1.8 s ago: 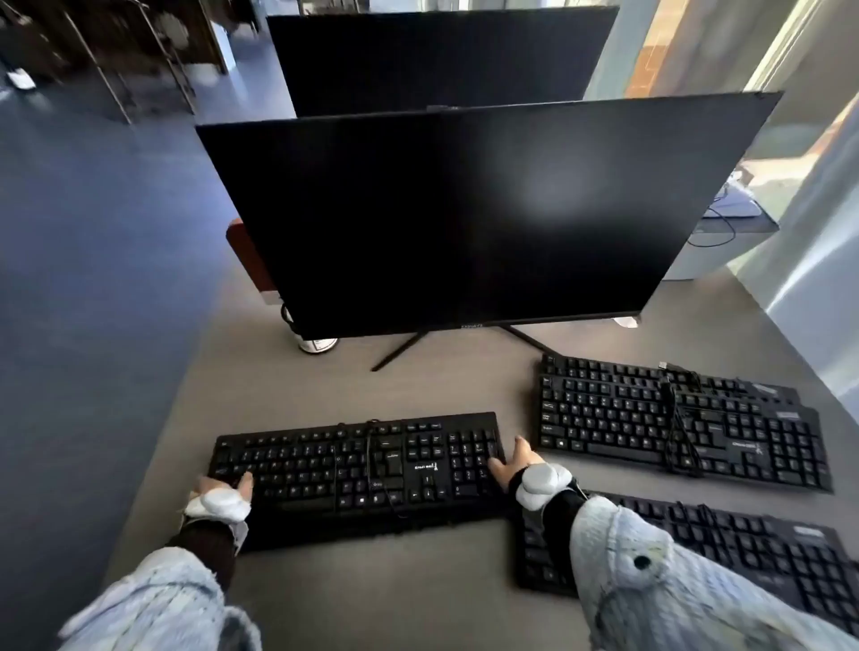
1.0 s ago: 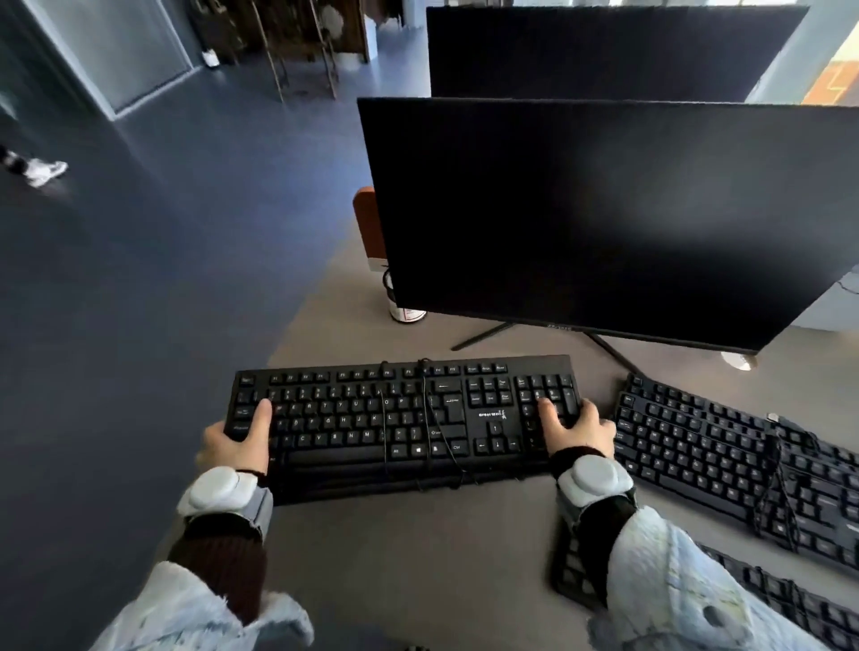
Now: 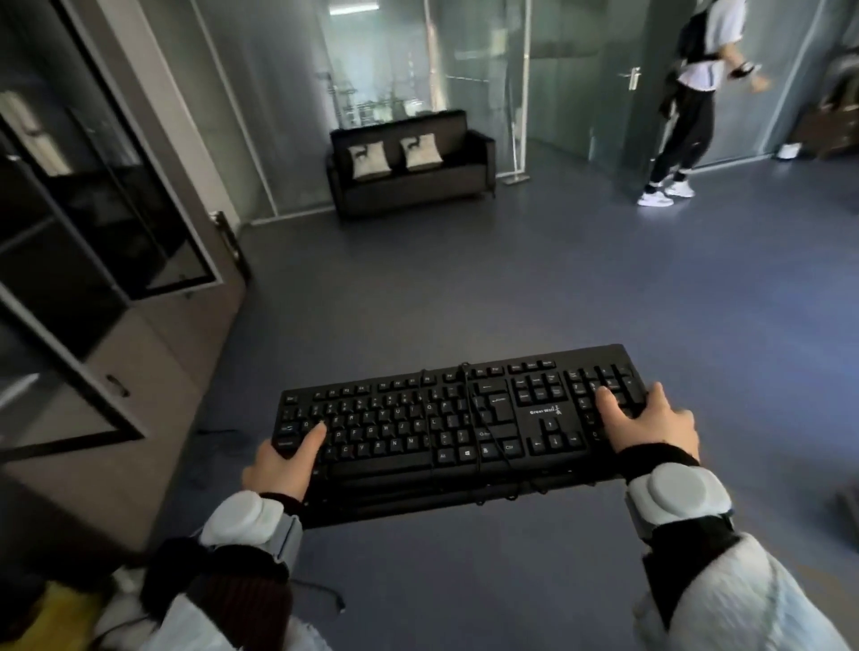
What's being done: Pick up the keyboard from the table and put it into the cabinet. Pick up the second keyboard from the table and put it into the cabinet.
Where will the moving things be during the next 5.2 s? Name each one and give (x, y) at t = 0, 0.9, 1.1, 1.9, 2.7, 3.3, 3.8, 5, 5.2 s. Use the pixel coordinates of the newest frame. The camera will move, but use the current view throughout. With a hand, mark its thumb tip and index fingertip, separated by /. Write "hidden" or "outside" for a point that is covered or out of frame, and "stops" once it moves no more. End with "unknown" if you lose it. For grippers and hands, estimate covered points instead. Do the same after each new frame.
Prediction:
black keyboard stack with wrapped cable: (456, 430) (262, 250) (218, 229) (6, 221) outside outside stops
left hand: (318, 420)/(293, 436) (180, 261)/(176, 290) (139, 243)/(121, 263) outside outside outside (119, 307)/(129, 305) outside/(455, 650) outside
right hand: (603, 387)/(636, 407) (314, 215)/(340, 207) (269, 201)/(293, 193) (49, 191)/(65, 185) outside outside (107, 292)/(118, 302) outside outside

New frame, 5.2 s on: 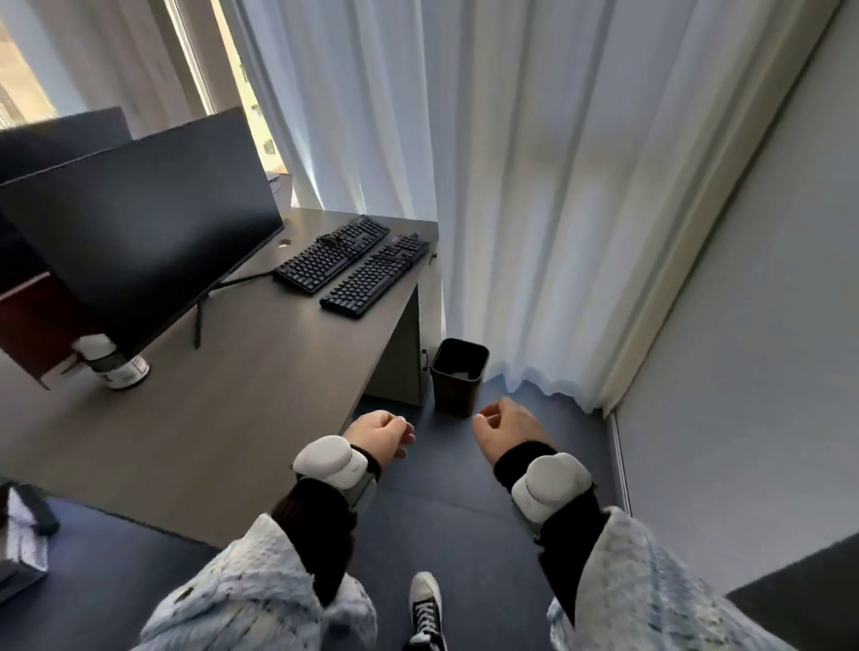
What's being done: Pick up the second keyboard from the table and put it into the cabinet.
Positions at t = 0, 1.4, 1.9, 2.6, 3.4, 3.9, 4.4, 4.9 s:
black keyboard with white sticker: (377, 275) (379, 257) (368, 248) (220, 365) hidden hidden hidden hidden
left hand: (397, 419)/(410, 432) (336, 295)/(320, 314) (317, 277)/(302, 306) (170, 468)/(167, 540) unknown
right hand: (476, 411)/(481, 413) (409, 245)/(417, 237) (398, 233)/(410, 230) (235, 284)/(233, 265) unknown

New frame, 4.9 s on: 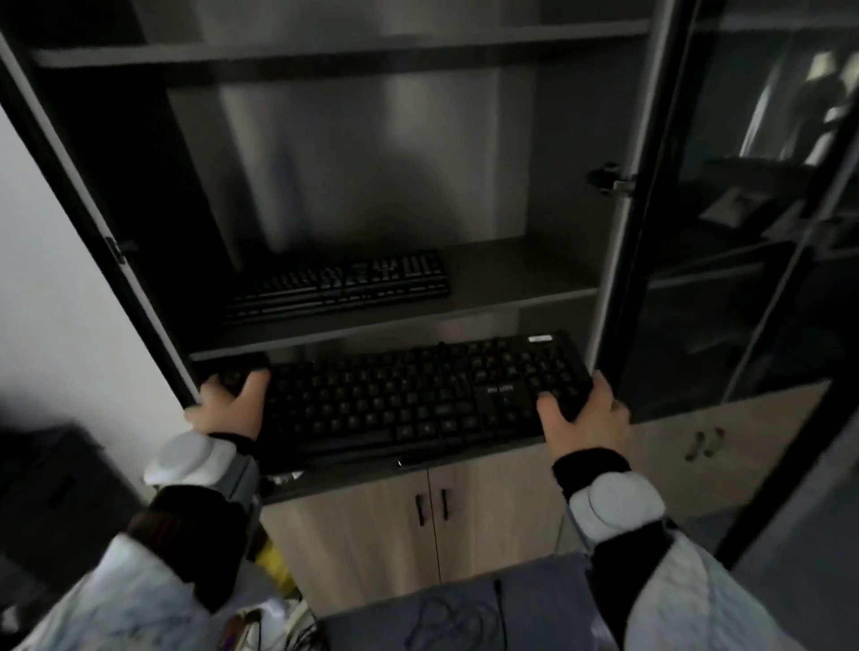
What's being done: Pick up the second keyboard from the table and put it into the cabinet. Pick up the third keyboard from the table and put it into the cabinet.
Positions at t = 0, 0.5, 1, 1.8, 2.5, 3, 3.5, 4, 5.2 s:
black keyboard with white sticker: (409, 401) (331, 250) (331, 254) (355, 279) stops
left hand: (263, 365)/(226, 375) (236, 245)/(218, 256) (254, 257)/(225, 259) (243, 625)/(257, 592) unknown
right hand: (541, 393)/(598, 370) (409, 248)/(447, 235) (408, 253)/(441, 236) (295, 553)/(300, 575) unknown

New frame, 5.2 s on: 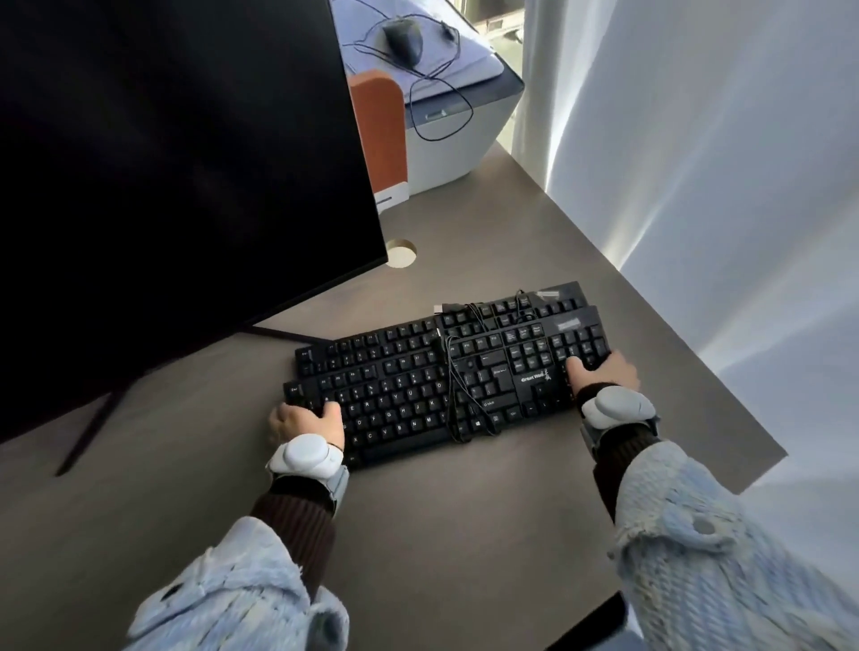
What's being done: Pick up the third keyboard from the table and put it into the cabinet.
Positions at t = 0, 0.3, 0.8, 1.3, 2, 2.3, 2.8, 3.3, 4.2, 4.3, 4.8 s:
black keyboard stack with white logo and USB cable: (447, 376) (447, 351) (443, 398) outside hidden hidden hidden hidden hidden hidden hidden
left hand: (325, 407)/(286, 417) (319, 362)/(284, 361) (293, 406)/(256, 415) outside unknown
right hand: (574, 363)/(602, 369) (581, 332)/(597, 325) (601, 353)/(624, 335) outside/(566, 533) unknown

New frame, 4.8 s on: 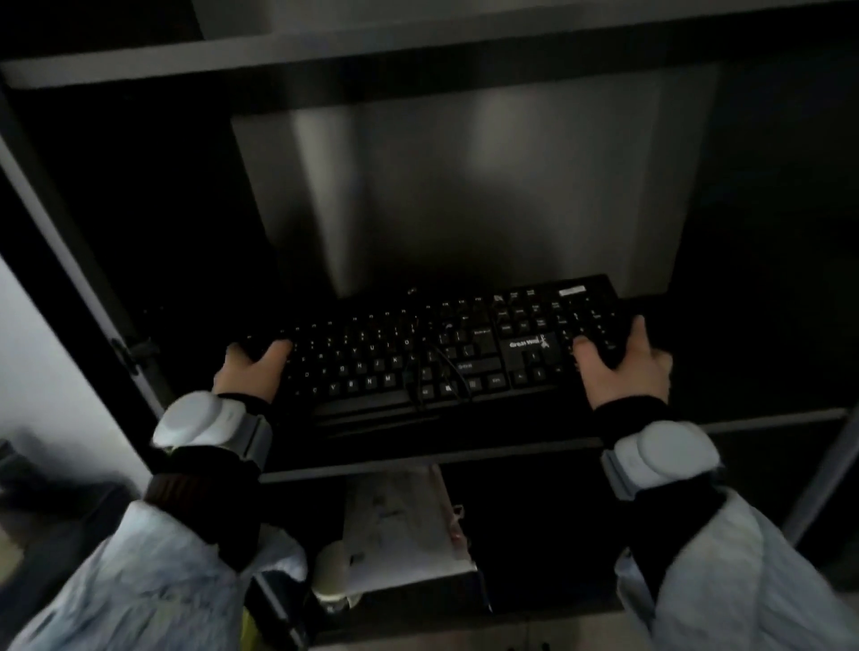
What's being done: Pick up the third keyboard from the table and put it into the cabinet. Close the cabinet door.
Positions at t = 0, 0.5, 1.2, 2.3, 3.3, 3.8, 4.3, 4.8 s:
black keyboard stack with white logo and USB cable: (436, 352) (424, 334) (425, 305) (425, 305) (425, 305) (425, 305) hidden hidden
black-framed glass cabinet door: hidden hidden hidden outside (475, 424) (523, 437) outside outside
left hand: (285, 336)/(257, 344) (293, 317)/(267, 319) (341, 381)/(322, 364) unknown
right hand: (579, 334)/(642, 313) (519, 310)/(568, 290) (552, 396)/(599, 337) outside (849, 591)/(852, 537) outside unknown

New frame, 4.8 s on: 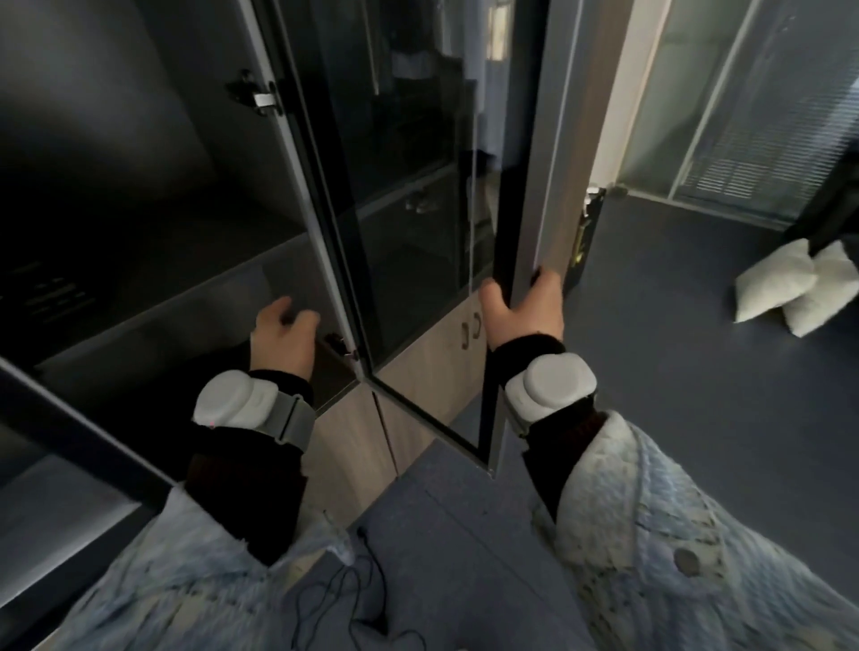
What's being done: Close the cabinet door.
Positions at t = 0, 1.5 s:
black-framed glass cabinet door: (423, 201) (195, 247)
left hand: (309, 306)/(292, 295) outside
right hand: (487, 277)/(525, 273) (8, 418)/(0, 352)

